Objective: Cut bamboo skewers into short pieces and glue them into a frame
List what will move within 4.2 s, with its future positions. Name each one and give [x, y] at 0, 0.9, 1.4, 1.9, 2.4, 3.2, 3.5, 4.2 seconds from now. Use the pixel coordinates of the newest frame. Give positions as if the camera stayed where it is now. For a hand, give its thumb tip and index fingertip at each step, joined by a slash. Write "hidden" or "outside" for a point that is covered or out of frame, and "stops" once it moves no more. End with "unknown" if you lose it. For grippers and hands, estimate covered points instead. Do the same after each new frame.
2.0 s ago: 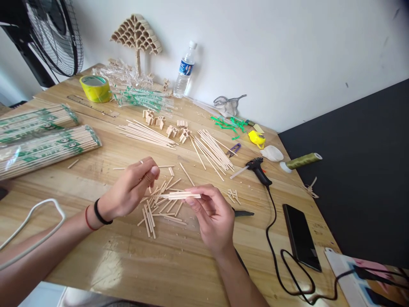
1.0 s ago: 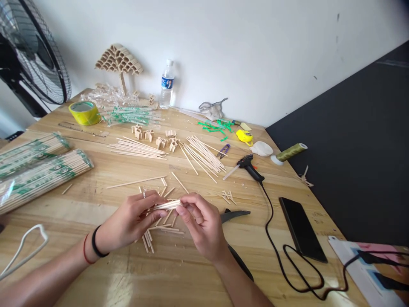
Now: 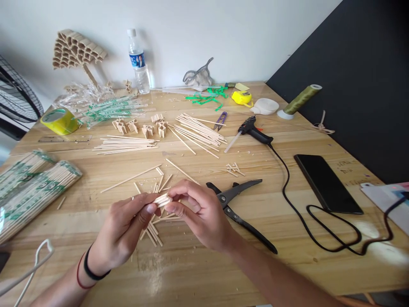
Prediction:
bamboo frame piece with short sticks glued at its ends: [162, 200] [163, 198] [163, 200] [137, 214] [138, 210] [122, 182] [120, 193] [117, 248]
bamboo skewer: [182, 171] [182, 171] [182, 171] [182, 171] [182, 171] [182, 171] [182, 171] [190, 151]
left hand: [154, 205]/[164, 208] [153, 203]/[159, 198] [147, 198]/[158, 193] [128, 176]/[128, 180] [132, 175]/[131, 176] [136, 175]/[137, 177] [131, 190]/[137, 187] [135, 243]/[140, 229]
right hand: [164, 206]/[167, 202] [163, 204]/[165, 198] [166, 203]/[170, 200] [165, 199]/[179, 212] [167, 192]/[169, 201] [192, 168]/[185, 169] [186, 172]/[184, 174] [184, 147]/[189, 154]

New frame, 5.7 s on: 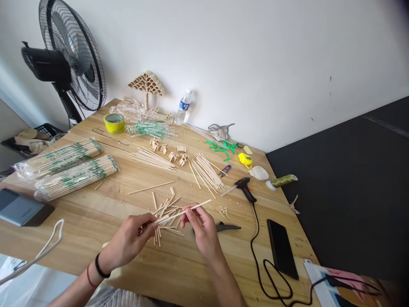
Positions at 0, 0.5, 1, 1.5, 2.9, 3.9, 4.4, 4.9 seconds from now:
grey and black cutting pliers: [221, 229] [221, 229] [210, 235] [195, 238] [185, 218] [192, 220] [188, 210] [207, 210]
bamboo frame piece with short sticks glued at its ends: [141, 230] [129, 224] [136, 221] [149, 235] [154, 218] [124, 225] stops
bamboo skewer: [184, 212] [168, 208] [174, 203] [197, 220] [193, 198] [196, 188] hidden hidden
left hand: [160, 223]/[157, 235] [145, 222]/[145, 227] [151, 216]/[150, 225] [159, 234]/[164, 238] [170, 221]/[165, 232] [189, 209]/[192, 205] [183, 200]/[187, 198] [164, 218]/[167, 224]
right hand: [187, 208]/[183, 212] [198, 204]/[195, 205] [219, 249]/[213, 225] [201, 244]/[194, 223] [183, 223]/[184, 219] [185, 216]/[185, 219] [182, 209]/[183, 211] [190, 209]/[184, 209]

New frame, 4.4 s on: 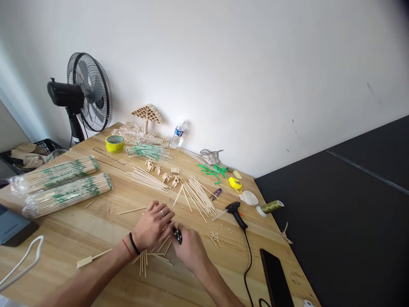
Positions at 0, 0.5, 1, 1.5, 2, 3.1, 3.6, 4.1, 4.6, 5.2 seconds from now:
grey and black cutting pliers: [177, 234] [192, 232] [196, 235] [203, 232] [205, 232] [188, 246] [176, 251] [168, 242] [165, 226] [176, 226]
bamboo frame piece with short sticks glued at its ends: [105, 252] [105, 252] [105, 252] [131, 232] [156, 250] [141, 247] [144, 253] [142, 248] [141, 233] [138, 228]
bamboo skewer: hidden hidden hidden [186, 233] [183, 237] [172, 241] [179, 251] [173, 234] [165, 216] [175, 215]
left hand: [173, 222]/[177, 221] [152, 240]/[155, 247] [141, 239]/[140, 234] [146, 234]/[141, 240] [169, 251]/[166, 251] [156, 247]/[154, 250] [154, 255]/[158, 253] [151, 251]/[154, 250] [152, 235]/[148, 242] [145, 229]/[143, 236]
right hand: [173, 233]/[173, 236] [179, 232]/[174, 233] [186, 231]/[181, 235] [190, 229]/[185, 230] [190, 231]/[184, 232] [186, 247]/[186, 226] [186, 248]/[179, 227] [179, 249]/[176, 239] [169, 235]/[168, 233] [176, 232]/[177, 235]

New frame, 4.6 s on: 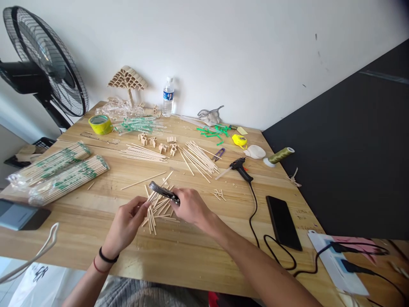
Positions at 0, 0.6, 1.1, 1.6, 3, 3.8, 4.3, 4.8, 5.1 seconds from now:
grey and black cutting pliers: [166, 193] [177, 191] [173, 195] [174, 194] [194, 179] [174, 223] [172, 222] [169, 219] [168, 213]
bamboo frame piece with short sticks glued at its ends: [146, 203] [141, 199] [147, 209] [149, 206] [153, 210] [150, 220] [150, 220] [147, 220] [144, 221]
bamboo skewer: [162, 184] [175, 181] [173, 185] [171, 184] [172, 195] [180, 226] [178, 224] [174, 218] [174, 207]
left hand: [150, 203]/[150, 209] [144, 199]/[145, 205] [155, 205]/[156, 211] [156, 206]/[156, 213] [160, 208]/[160, 216] [149, 220]/[155, 218] [150, 221]/[155, 219] [145, 223]/[153, 218] [145, 219]/[151, 219]
right hand: [171, 200]/[171, 199] [178, 196]/[179, 199] [179, 202]/[177, 198] [180, 201]/[177, 194] [176, 185]/[176, 191] [181, 212]/[173, 198] [183, 212]/[174, 196] [183, 209]/[173, 198] [182, 211]/[175, 207]

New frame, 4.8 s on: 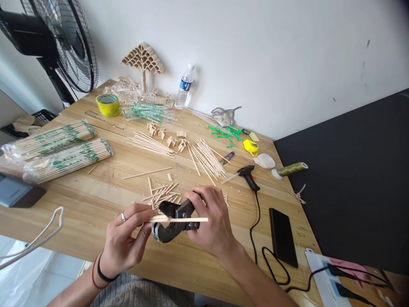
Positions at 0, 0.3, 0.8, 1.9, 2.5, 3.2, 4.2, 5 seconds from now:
grey and black cutting pliers: [175, 220] [173, 212] [174, 186] [188, 200] [193, 195] [205, 198] [225, 192] [218, 187]
bamboo frame piece with short sticks glued at its ends: [152, 219] [149, 219] [139, 189] [120, 205] [120, 205] [132, 194] [187, 191] [182, 186]
bamboo skewer: [182, 220] [183, 208] [173, 175] hidden hidden hidden [198, 189] [193, 186]
left hand: [149, 221]/[159, 218] [150, 217]/[157, 218] [144, 189]/[142, 196] [188, 194]/[189, 190] [165, 209]/[168, 218] [140, 192]/[136, 186] [188, 194]/[186, 191] [185, 187]/[183, 190]
right hand: [191, 211]/[182, 198] [188, 212]/[182, 207] [177, 194]/[178, 195] [185, 202]/[184, 202] [179, 198]/[175, 198] [192, 193]/[187, 196] [210, 188]/[204, 190] [203, 185]/[200, 185]

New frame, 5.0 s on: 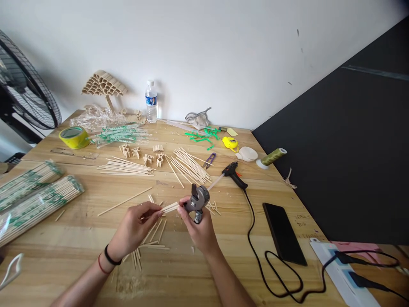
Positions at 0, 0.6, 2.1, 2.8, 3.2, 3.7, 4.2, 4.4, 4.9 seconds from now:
grey and black cutting pliers: [197, 203] [197, 201] [177, 207] [190, 205] [190, 202] [181, 204] [188, 204] [211, 197] [228, 193]
bamboo frame piece with short sticks glued at its ends: [158, 212] [160, 214] [156, 212] [159, 209] [124, 199] [124, 206] [152, 218] [151, 206] [156, 212]
bamboo skewer: [171, 208] [172, 211] [162, 210] [170, 205] [168, 219] hidden hidden hidden hidden
bamboo skewer: [125, 201] [125, 201] [125, 201] [125, 201] [132, 196] [133, 201] [152, 216] [174, 210] [189, 202]
left hand: [162, 211]/[163, 214] [163, 214]/[161, 216] [155, 215]/[156, 214] [162, 212]/[159, 211] [140, 195]/[135, 198] [135, 200]/[134, 206] [160, 214]/[159, 220] [156, 208]/[157, 209] [160, 214]/[164, 209]
right hand: [180, 205]/[179, 204] [181, 208]/[176, 207] [182, 215]/[182, 217] [176, 211]/[173, 206] [177, 211]/[178, 217] [173, 214]/[173, 221] [174, 207]/[172, 209] [193, 197]/[191, 199] [208, 193]/[208, 193]

